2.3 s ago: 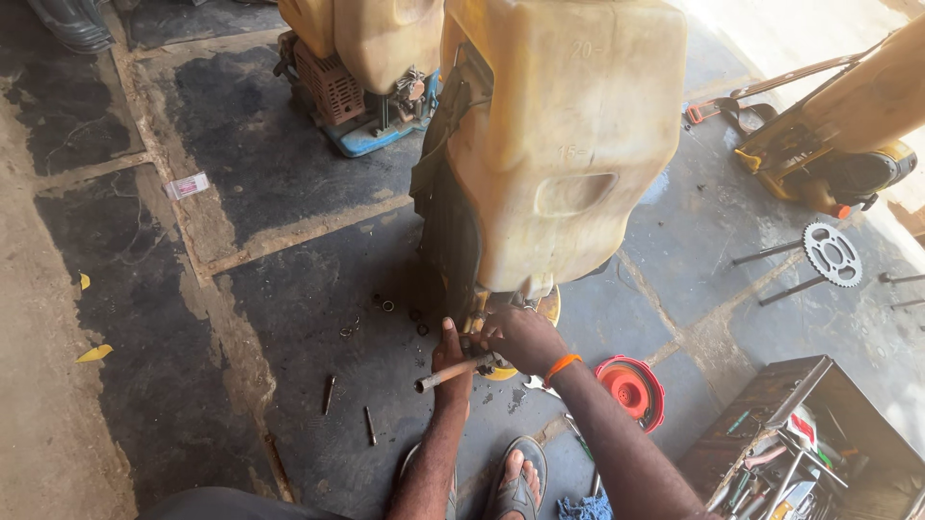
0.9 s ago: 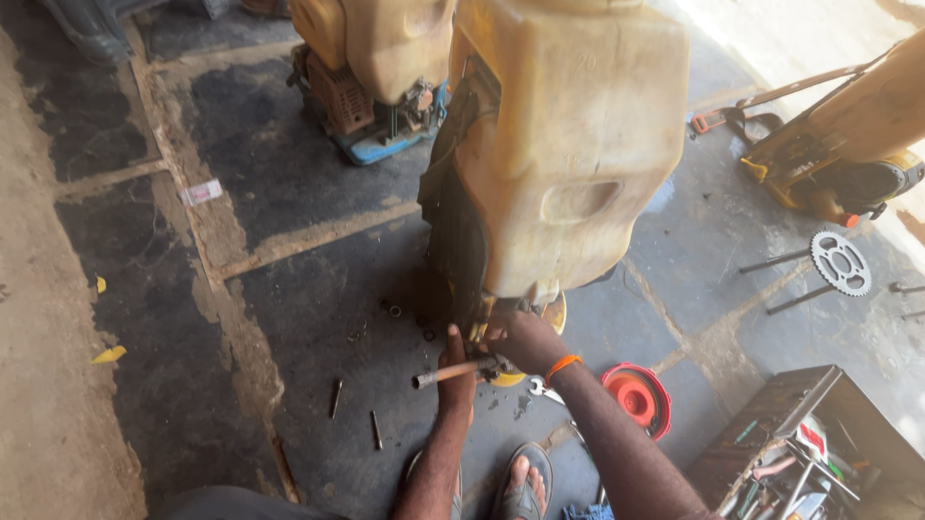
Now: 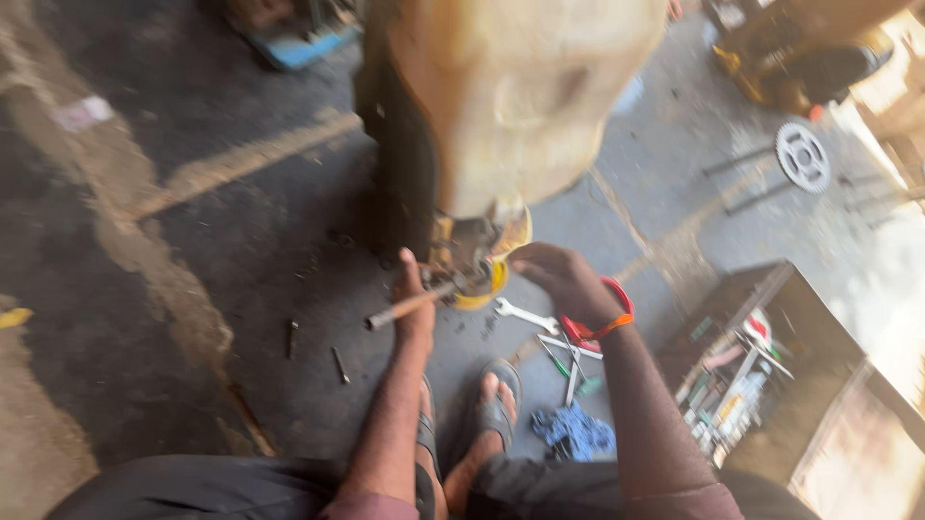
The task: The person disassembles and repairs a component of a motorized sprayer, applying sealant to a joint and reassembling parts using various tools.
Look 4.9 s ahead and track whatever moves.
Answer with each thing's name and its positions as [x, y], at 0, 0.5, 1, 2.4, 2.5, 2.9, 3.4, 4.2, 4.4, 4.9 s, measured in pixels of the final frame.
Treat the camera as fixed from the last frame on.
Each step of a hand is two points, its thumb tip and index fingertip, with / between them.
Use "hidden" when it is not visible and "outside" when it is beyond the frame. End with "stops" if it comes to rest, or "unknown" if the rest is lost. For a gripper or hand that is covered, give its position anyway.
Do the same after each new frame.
metal valve assembly with rusty pipe: [437, 292] [425, 300] [404, 287] [395, 294] [394, 290] [455, 258] [421, 287] [427, 291] stops
dark green-handled screwdriver: hidden hidden hidden hidden hidden hidden [593, 261] [477, 273] [476, 272] [470, 264]
left hand: [406, 255]/[440, 276] [391, 264]/[426, 280] [374, 251]/[409, 269] [370, 249]/[384, 263] [372, 248]/[384, 260] [443, 218]/[461, 241] [403, 245]/[427, 266] [405, 247]/[429, 270] stops
right hand: [521, 277]/[517, 269] [558, 397]/[587, 394] [544, 398]/[551, 384] [617, 375]/[619, 372] [681, 360]/[685, 362] [713, 363]/[732, 371] [640, 289]/[620, 260] [484, 286]/[478, 267] [482, 283]/[475, 268] [491, 276]/[468, 266]

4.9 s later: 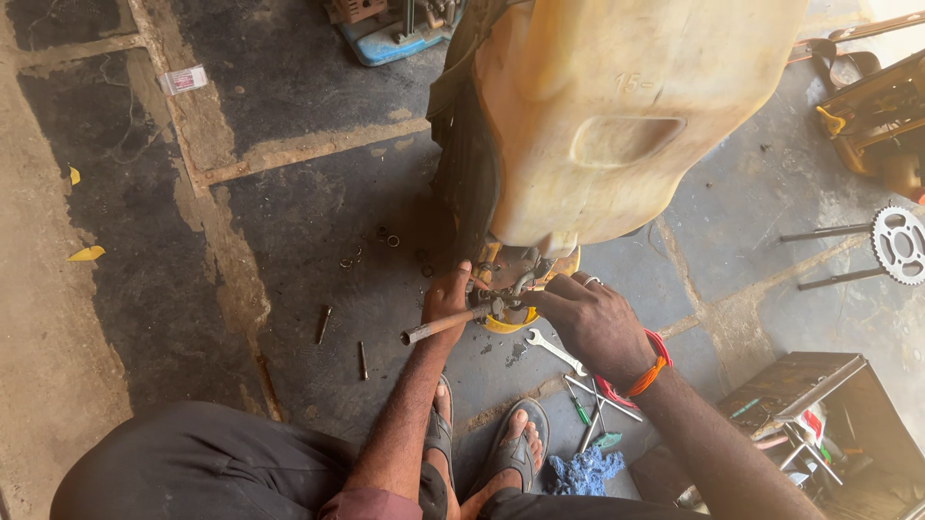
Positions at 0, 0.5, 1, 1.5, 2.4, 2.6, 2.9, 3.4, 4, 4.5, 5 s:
dark green-handled screwdriver: [526, 298] [523, 297] [529, 297] [524, 298] [516, 302] [515, 301] [515, 299] [517, 307] [509, 302] [530, 320] [524, 322]
right hand: [547, 314]/[524, 299] [531, 308]/[529, 293] [529, 310]/[542, 300] [529, 305]/[528, 305] [520, 305]/[527, 313] [522, 297]/[524, 305] [519, 308]/[518, 303] [520, 311]/[510, 310] [513, 307]/[520, 315] [531, 334]/[536, 320] [528, 333]/[526, 316]

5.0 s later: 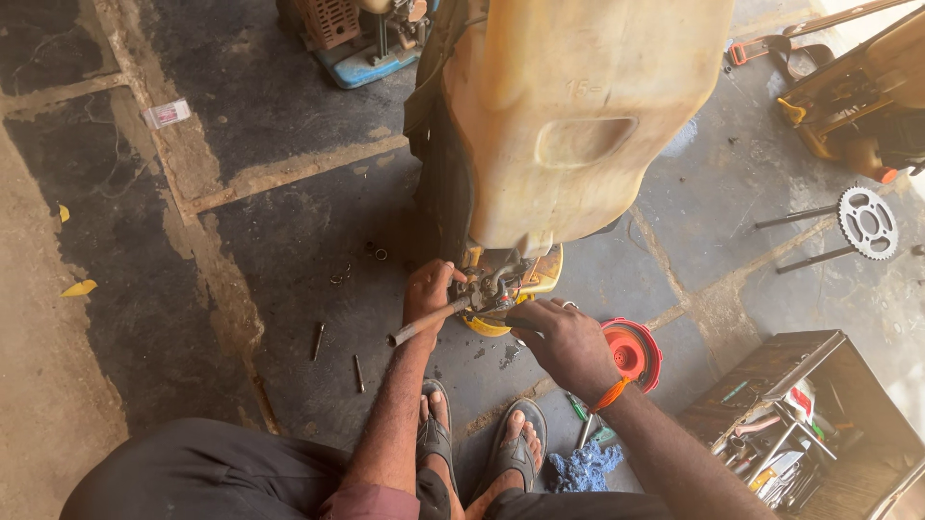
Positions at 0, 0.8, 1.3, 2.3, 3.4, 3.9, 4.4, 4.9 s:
dark green-handled screwdriver: [510, 322] [501, 326] [495, 306] [495, 313] [493, 314] [493, 324] [495, 337] [491, 315]
left hand: [449, 266]/[463, 282] [440, 252]/[462, 284] [442, 249]/[459, 278] [444, 253]/[461, 280] [438, 255]/[460, 289] [437, 251]/[458, 288] [437, 257]/[460, 294] [429, 254]/[454, 291]
right hand: [515, 332]/[512, 316] [512, 327]/[513, 324] [498, 318]/[510, 327] [498, 327]/[513, 324] [493, 323]/[483, 332] [491, 329]/[485, 332] stops

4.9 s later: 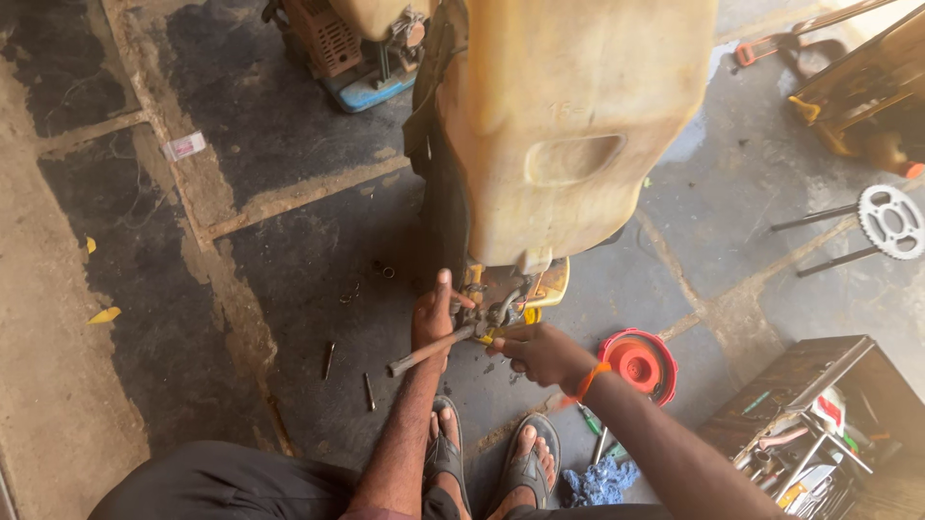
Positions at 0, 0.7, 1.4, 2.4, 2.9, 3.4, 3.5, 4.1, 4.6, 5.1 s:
metal valve assembly with rusty pipe: [455, 337] [459, 338] [465, 335] [461, 340] [442, 312] [425, 305] [422, 306] [440, 314] [454, 319] [471, 326]
dark green-handled screwdriver: [504, 334] [515, 318] [497, 317] [503, 324] [530, 384] [551, 433] stops
steel T-handle socket wrench: [600, 445] [600, 445] [600, 445] [600, 445] [600, 445] [600, 445] [600, 445] [600, 445] [600, 445] [754, 388]
blue rag: [600, 482] [600, 482] [600, 482] [600, 482] [587, 481] [579, 480] [585, 481] [613, 485] stops
left hand: [441, 274]/[467, 310] [446, 278]/[472, 313] [461, 276]/[476, 308] [459, 281]/[475, 310] [420, 272]/[450, 297] [405, 265]/[427, 290] [402, 265]/[426, 292] [421, 272]/[448, 299] [430, 272]/[461, 299] [451, 273]/[475, 305]
right hand: [497, 347]/[494, 353] [510, 333]/[511, 319] [524, 344]/[503, 310] [512, 332]/[504, 336] [644, 389]/[638, 369] [594, 472]/[600, 456] [608, 475]/[611, 467] [581, 443]/[596, 447] [657, 463]/[653, 458] [772, 376]/[764, 354]

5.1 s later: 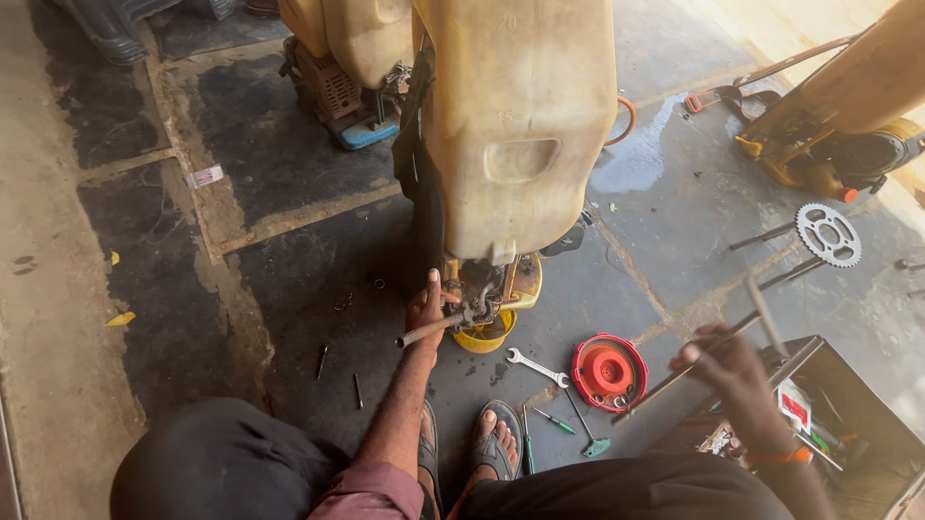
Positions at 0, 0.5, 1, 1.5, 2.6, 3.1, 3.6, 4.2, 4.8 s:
metal valve assembly with rusty pipe: [451, 321] [441, 320] [447, 325] [450, 324] [456, 323] [433, 313] [446, 325] [440, 318] [442, 318]
steel T-handle socket wrench: [694, 367] [563, 260] [518, 272] [526, 278] [553, 307] [530, 277] [532, 284] [553, 295] [547, 292]
left hand: [433, 272]/[455, 304] [437, 276]/[452, 307] [444, 279]/[455, 309] [455, 291]/[458, 311] [456, 281]/[452, 306] [437, 275]/[438, 303] [448, 298]/[446, 316] [437, 295]/[439, 307] [442, 291]/[444, 308]
right hand: [704, 352]/[700, 337] [703, 213]/[669, 237] [610, 220]/[575, 216] [617, 239]/[586, 222] [608, 274]/[579, 258] [594, 272]/[571, 226] [570, 241]/[590, 260] [689, 247]/[620, 267] [636, 252]/[621, 228]

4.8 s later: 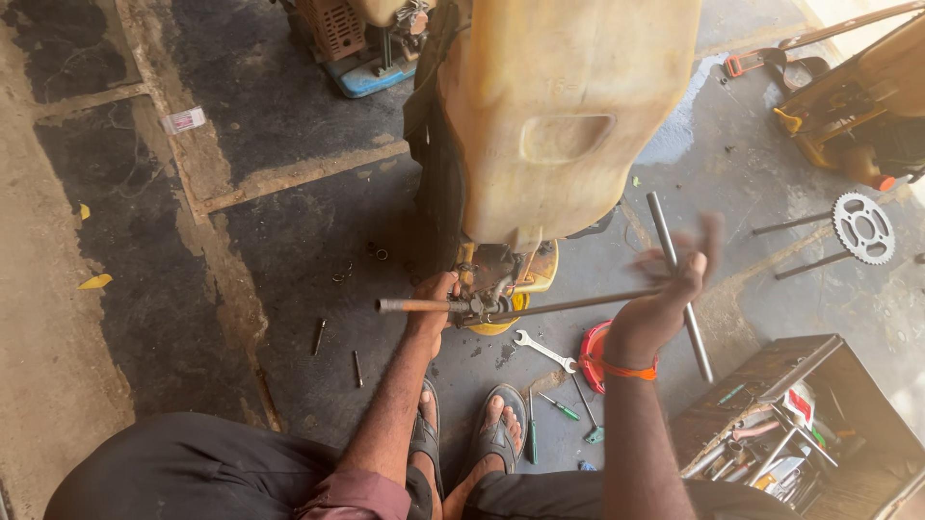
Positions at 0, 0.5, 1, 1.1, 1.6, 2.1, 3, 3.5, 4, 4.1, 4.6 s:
metal valve assembly with rusty pipe: [452, 306] [459, 301] [480, 316] [482, 315] [473, 309] [440, 305] [451, 314] [453, 311] [469, 310] [476, 311] [489, 308]
steel T-handle socket wrench: [590, 302] [582, 305] [594, 313] [592, 314] [614, 309] [603, 376] [560, 370] stops
left hand: [453, 277]/[454, 295] [463, 274]/[458, 293] [472, 279]/[472, 291] [473, 279]/[471, 291] [460, 273]/[464, 289] [420, 297]/[460, 299] [407, 293]/[439, 297] [403, 292]/[428, 298] [406, 292]/[424, 300] [419, 298]/[423, 297] [480, 358]/[462, 312]
right hand: [705, 262]/[684, 229] [649, 273]/[660, 287] [690, 259]/[669, 289] [686, 268]/[666, 295] [721, 266]/[701, 264] [596, 322]/[583, 338] [462, 322]/[451, 320] [461, 326]/[447, 316] [468, 321]/[452, 316] [473, 319]/[456, 313] [487, 318]/[462, 307]

